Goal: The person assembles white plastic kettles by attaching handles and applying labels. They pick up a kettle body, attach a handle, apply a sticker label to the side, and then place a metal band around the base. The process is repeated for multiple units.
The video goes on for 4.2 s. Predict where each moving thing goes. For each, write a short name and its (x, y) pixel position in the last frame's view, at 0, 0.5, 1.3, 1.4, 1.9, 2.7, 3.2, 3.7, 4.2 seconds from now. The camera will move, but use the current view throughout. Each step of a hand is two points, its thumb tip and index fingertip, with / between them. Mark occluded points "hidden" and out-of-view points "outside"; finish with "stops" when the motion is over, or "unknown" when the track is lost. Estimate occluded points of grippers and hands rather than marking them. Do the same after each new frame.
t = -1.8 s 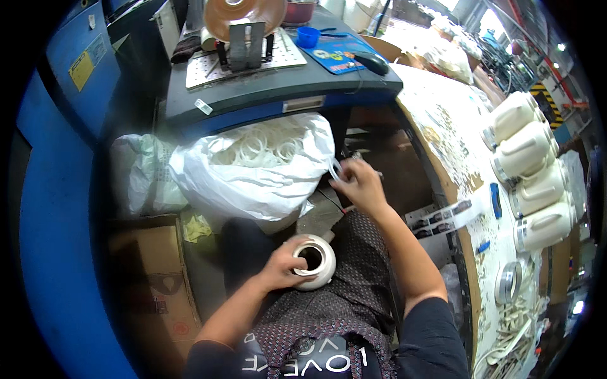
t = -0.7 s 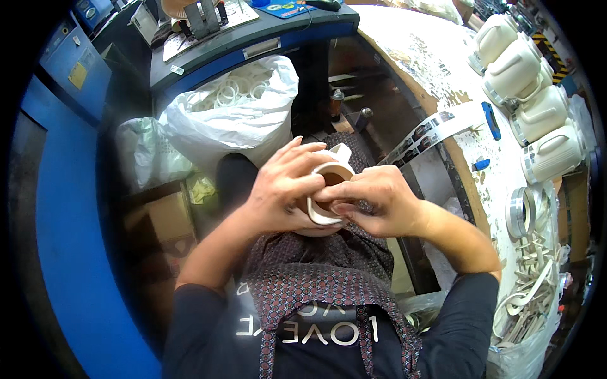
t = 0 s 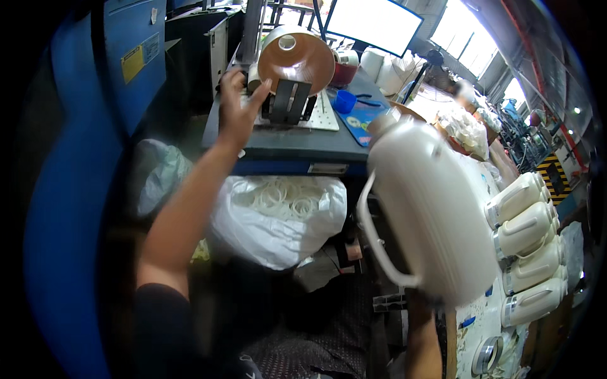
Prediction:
white plastic kettle body: (432, 208) (329, 51) (317, 63) (316, 65) (305, 76) stops
white plastic kettle body: (295, 61) (205, 65) (140, 218) (192, 236) (273, 318) (280, 275) (269, 288) (278, 292) (263, 299)
left hand: (264, 82)/(246, 64) (204, 95)/(204, 87) (205, 289)/(198, 266) (216, 304)/(210, 273) (200, 240)/(219, 233) (285, 208)/(279, 198) (250, 206)/(262, 211) (261, 211)/(271, 220) (221, 226)/(235, 227)
right hand: (429, 266)/(425, 253) (342, 71)/(347, 67) (290, 247)/(296, 178) (288, 315)/(296, 265) (326, 334)/(326, 322) outside outside outside outside/(417, 372)

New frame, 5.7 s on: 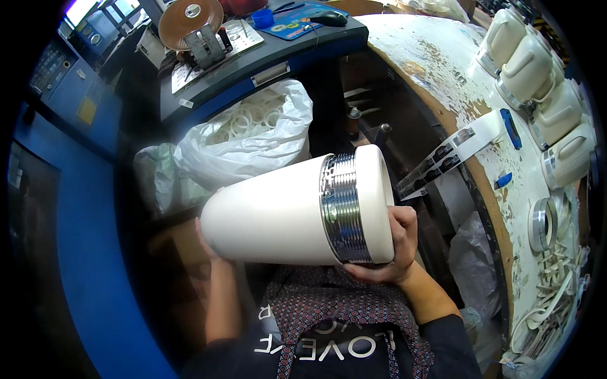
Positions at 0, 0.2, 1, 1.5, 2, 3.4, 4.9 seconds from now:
white plastic kettle body: (285, 213) (288, 202) (283, 197) (283, 205) (273, 228) (282, 197) (294, 228)
kettle base with metal band: (357, 207) (378, 188) (364, 180) (373, 200) (372, 208) hidden hidden
white U-shaped carry handle: hidden hidden hidden hidden hidden (540, 311) (338, 120)
left hand: (197, 220)/(215, 202) (186, 222)/(203, 203) (181, 215)/(203, 197) (180, 211)/(202, 193) (143, 221)/(158, 193) (238, 169)/(229, 166) (299, 284)/(274, 256)
right hand: (347, 258)/(378, 208) (361, 227)/(389, 181) (371, 205)/(379, 176) (395, 198)/(386, 179) (381, 177)/(362, 187) (538, 312)/(544, 291) (350, 181)/(334, 196)

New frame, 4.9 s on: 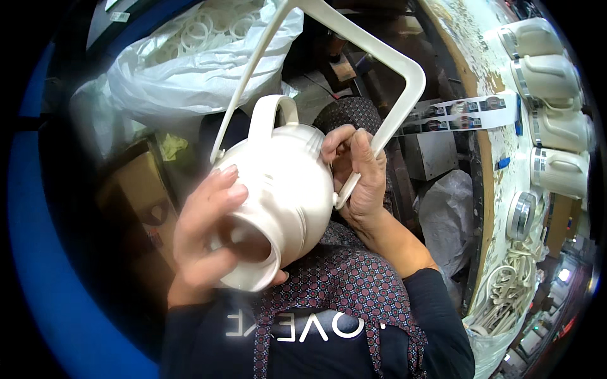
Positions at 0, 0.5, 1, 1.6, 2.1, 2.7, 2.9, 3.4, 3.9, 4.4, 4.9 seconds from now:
white plastic kettle body: (275, 199) (297, 203) (324, 193) (322, 215) (327, 235) (399, 326) (355, 372) (545, 123) (566, 184) (562, 174) (562, 174)
kettle base with metal band: hidden hidden hidden hidden hidden hidden hidden (485, 132) (521, 158) (537, 171) (537, 171)
white U-shaped carry handle: (356, 38) outside (269, 55) (309, 69) (332, 77) (451, 132) (29, 138) (543, 193) hidden hidden hidden
small dark sticker label: hidden hidden hidden hidden hidden hidden hidden hidden hidden (472, 92) (355, 153)
strip of sticker labels: (460, 114) (460, 114) (460, 114) (460, 114) (460, 114) (460, 114) (460, 114) (460, 114) (460, 114) (453, 99) (452, 115)
left hand: (289, 284)/(249, 247) (284, 289)/(250, 240) (248, 164)/(258, 109) (283, 137)/(285, 104) (286, 147)/(288, 104) (260, 141)/(278, 148) (64, 154)/(171, 137) (324, 138)/(341, 143) (353, 138)/(360, 138) (350, 139)/(357, 135) (330, 172)/(323, 132)
right hand: (358, 130)/(332, 147) (364, 150)/(365, 141) (415, 238)/(353, 161) (336, 295)/(338, 243) (349, 292)/(349, 258) (366, 353)/(379, 376) (312, 246)/(330, 184) (571, 193)/(567, 189) (550, 129)/(558, 143) (473, 96)/(477, 94) (361, 178)/(366, 170)

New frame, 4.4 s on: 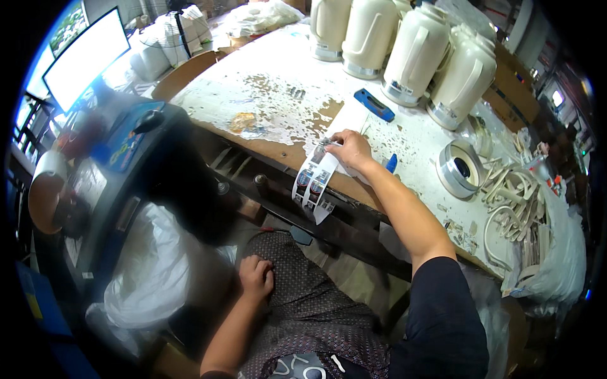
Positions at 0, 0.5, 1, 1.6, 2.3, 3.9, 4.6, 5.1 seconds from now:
small dark sticker label: (324, 146) (261, 289) (239, 294) (240, 288) (238, 278) (240, 284) (234, 276) (228, 278)
strip of sticker labels: (320, 166) (327, 182) stops
left hand: (269, 272)/(269, 267) (266, 306)/(243, 284) (233, 295)/(242, 298) (235, 291)/(243, 292) (253, 315)/(261, 322) (280, 309)/(282, 307) (160, 344)/(152, 344) (158, 378)/outside
right hand: (326, 149)/(330, 141) (279, 300)/(274, 296) (254, 273)/(250, 258) (246, 279)/(247, 279) (247, 272)/(245, 269) (248, 276)/(245, 273) (245, 270)/(243, 268) (238, 271)/(237, 269)

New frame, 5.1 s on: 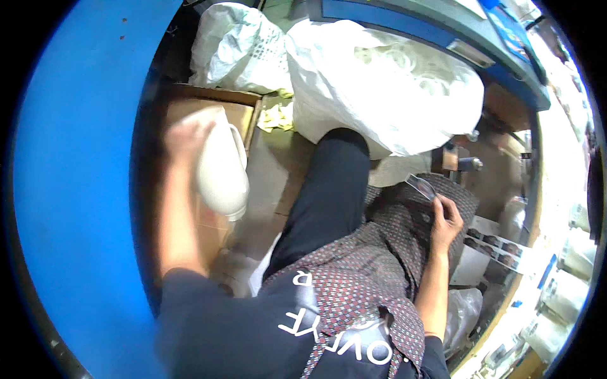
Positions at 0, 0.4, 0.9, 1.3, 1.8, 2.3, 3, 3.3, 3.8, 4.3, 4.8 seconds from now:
white plastic kettle body: (220, 163) (525, 176) (424, 189) (432, 191) (426, 187) (427, 179) (432, 286) (457, 302) (409, 222) (397, 211) (429, 242)
translucent white sealing ring: hidden hidden hidden hidden hidden hidden hidden hidden hidden (436, 90) (446, 245)
small dark sticker label: (422, 187) (429, 207) (439, 243) (406, 256) (399, 254) (386, 240) hidden hidden hidden hidden hidden
left hand: (217, 126)/(201, 134) (477, 335)/(478, 342) (368, 244)/(399, 217) (389, 255)/(381, 248) (386, 249)/(376, 249) (365, 141)/(357, 108) (437, 263)/(484, 181) (455, 285)/(546, 168) (410, 238)/(419, 217) (398, 229)/(387, 213) (418, 265)/(422, 236)
right hand: (437, 200)/(437, 196) (555, 261)/(581, 204) (423, 270)/(455, 253) (420, 262)/(420, 262) (410, 257)/(413, 259) (396, 213)/(435, 190) (435, 274)/(450, 258) (473, 285)/(485, 276) (572, 144)/(583, 140) (446, 100)/(449, 104) (436, 247)/(447, 248)

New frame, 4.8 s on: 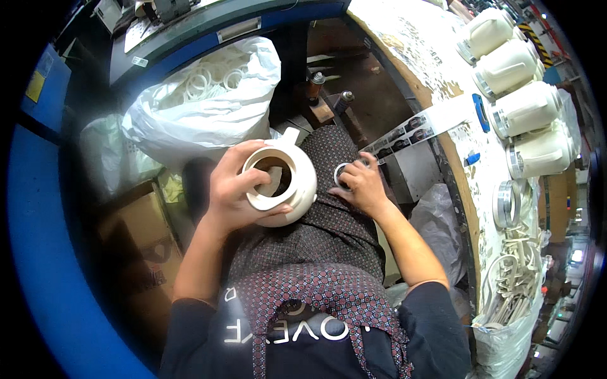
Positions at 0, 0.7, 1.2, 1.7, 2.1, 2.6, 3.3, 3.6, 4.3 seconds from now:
white plastic kettle body: outside outside outside outside outside outside outside outside (106, 157)
white plastic kettle body: (280, 183) (328, 198) (324, 197) (334, 199) (336, 201) (331, 197) (349, 70) outside outside
translucent white sealing ring: (343, 175) (324, 193) (376, 182) (336, 198) (333, 201) hidden hidden hidden hidden
left hand: (292, 207)/(266, 183) (346, 226)/(316, 138) (339, 220)/(302, 135) (346, 223)/(319, 139) (348, 223)/(341, 158) (329, 211)/(313, 196) (184, 13)/(171, 1) outside (135, 209)/(136, 198)
right hand: (336, 184)/(347, 176) (340, 210)/(330, 203) (389, 200)/(370, 179) (349, 211)/(340, 208) (346, 211)/(333, 208) (362, 249)/(342, 233) (368, 127)/(363, 112) outside outside

